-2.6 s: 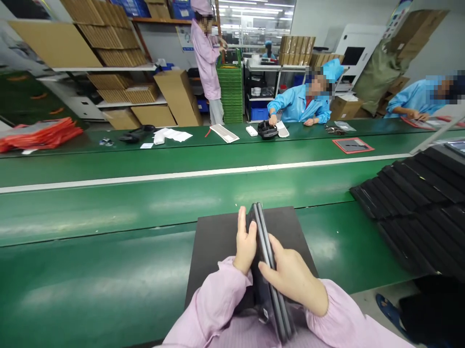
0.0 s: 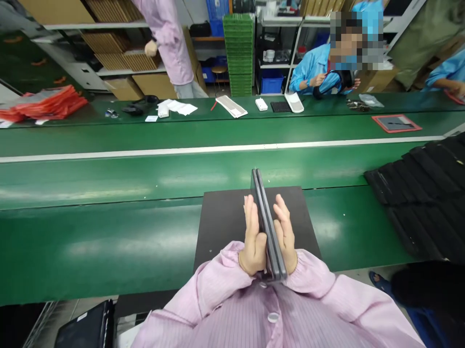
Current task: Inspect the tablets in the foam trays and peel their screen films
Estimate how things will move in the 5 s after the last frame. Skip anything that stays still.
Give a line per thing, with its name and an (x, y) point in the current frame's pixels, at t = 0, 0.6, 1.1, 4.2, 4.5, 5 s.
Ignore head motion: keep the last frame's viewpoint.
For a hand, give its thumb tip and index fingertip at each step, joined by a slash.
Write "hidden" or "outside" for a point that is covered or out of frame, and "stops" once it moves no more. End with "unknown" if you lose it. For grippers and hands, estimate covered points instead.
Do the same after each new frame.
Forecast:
gray tablet with protective film: (264, 225) (266, 229) (268, 226) (198, 235) (195, 234) (238, 232)
gray tablet with protective film: (271, 225) (279, 230) (295, 231) (299, 227) (295, 222) (304, 240)
left hand: (261, 236)/(256, 204) (253, 169)/(266, 162) (264, 198)/(262, 175) (182, 247)/(181, 244) (185, 253)/(181, 249) (215, 259)/(216, 241)
right hand: (276, 224)/(273, 206) (271, 175)/(262, 163) (283, 206)/(279, 181) (318, 204)/(312, 187) (287, 226)/(280, 206) (271, 215)/(287, 224)

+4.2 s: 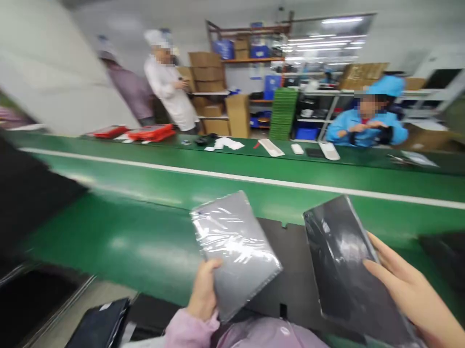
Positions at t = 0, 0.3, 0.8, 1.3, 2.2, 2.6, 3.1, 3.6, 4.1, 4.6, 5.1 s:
gray tablet with protective film: (235, 253) (233, 252) (274, 263) (299, 257) (257, 257) (255, 261) (256, 261) (292, 247) (402, 273) (404, 269) (404, 269)
gray tablet with protective film: (349, 271) (341, 268) (359, 275) (359, 275) (320, 276) (317, 278) (318, 285) (365, 309) outside outside (432, 338)
black foam tray: (285, 271) (285, 271) (285, 271) (285, 271) (285, 271) (285, 271) (285, 271) (346, 281) (447, 318) (432, 304) (411, 297)
left hand: (223, 260)/(222, 257) (225, 266)/(221, 262) (253, 280)/(254, 264) (280, 274)/(277, 268) (247, 245)/(245, 240) (245, 246)/(244, 238) (239, 247)/(233, 243) (291, 235)/(278, 224) (377, 263)/(372, 245) (242, 244)/(237, 235) (229, 314)/(236, 287)
right hand: (367, 256)/(358, 236) (325, 275)/(317, 249) (312, 253)/(329, 269) (298, 305)/(313, 333) (323, 264)/(328, 259) (329, 265)/(344, 267) (333, 274)/(342, 266) (399, 317)/(389, 303) outside (440, 328)/outside (276, 244)/(275, 234)

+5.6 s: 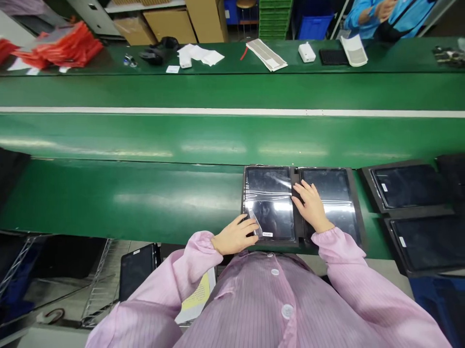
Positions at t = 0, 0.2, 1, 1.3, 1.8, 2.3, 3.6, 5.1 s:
gray tablet with protective film: (269, 203) (269, 203) (269, 203) (269, 203) (269, 203) (269, 203) (269, 203) (254, 195)
gray tablet with protective film: (328, 205) (328, 205) (328, 205) (328, 205) (328, 205) (328, 205) (328, 205) (292, 211)
left hand: (252, 240)/(256, 242) (255, 227)/(254, 233) (255, 240)/(261, 233) (256, 245)/(261, 232) (256, 239)/(258, 227) (264, 185)/(257, 174) (298, 203)/(293, 184) (257, 210)/(262, 199)
right hand: (293, 197)/(290, 189) (297, 200)/(293, 191) (279, 189)/(285, 183) (280, 196)/(277, 192) (311, 211)/(306, 207) (269, 180)/(275, 164) (351, 231)/(334, 231) (314, 199)/(310, 195)

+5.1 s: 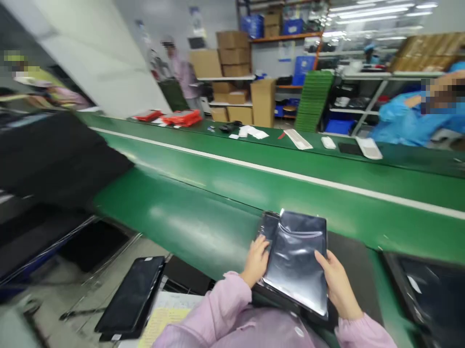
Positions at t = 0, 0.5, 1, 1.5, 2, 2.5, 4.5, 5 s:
gray tablet with protective film: (267, 237) (263, 232) (315, 230) (320, 267) (319, 267) (334, 276) (324, 270) (326, 277)
gray tablet with protective film: (298, 261) (274, 225) (313, 254) (318, 277) (317, 282) (316, 274) (312, 262) (316, 277)
left hand: (267, 254)/(274, 245) (271, 245)/(268, 234) (287, 241)/(277, 237) (291, 283)/(293, 255) (286, 286)/(293, 262) (301, 231)/(299, 234) (320, 232)/(313, 219) (318, 240)/(317, 216)

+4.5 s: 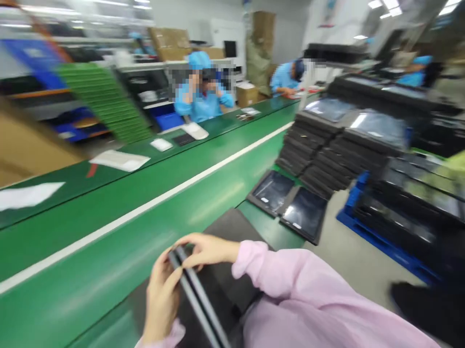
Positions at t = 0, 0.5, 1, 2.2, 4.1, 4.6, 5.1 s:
gray tablet with protective film: (206, 298) (213, 307) (205, 301) (195, 313) hidden hidden hidden
gray tablet with protective film: (198, 301) (207, 315) (199, 308) (187, 321) (209, 290) (216, 288) (219, 293)
left hand: (181, 265)/(173, 253) (185, 274)/(173, 247) unknown
right hand: (177, 275)/(170, 252) (186, 274)/(175, 246) (212, 293)/(194, 280) (194, 274)/(176, 243) (241, 247)/(251, 245) outside (236, 343)/(264, 334)

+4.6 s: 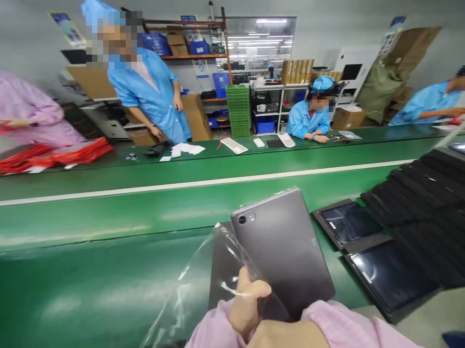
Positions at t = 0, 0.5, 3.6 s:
right hand: outside (313, 285)/(329, 307) unknown

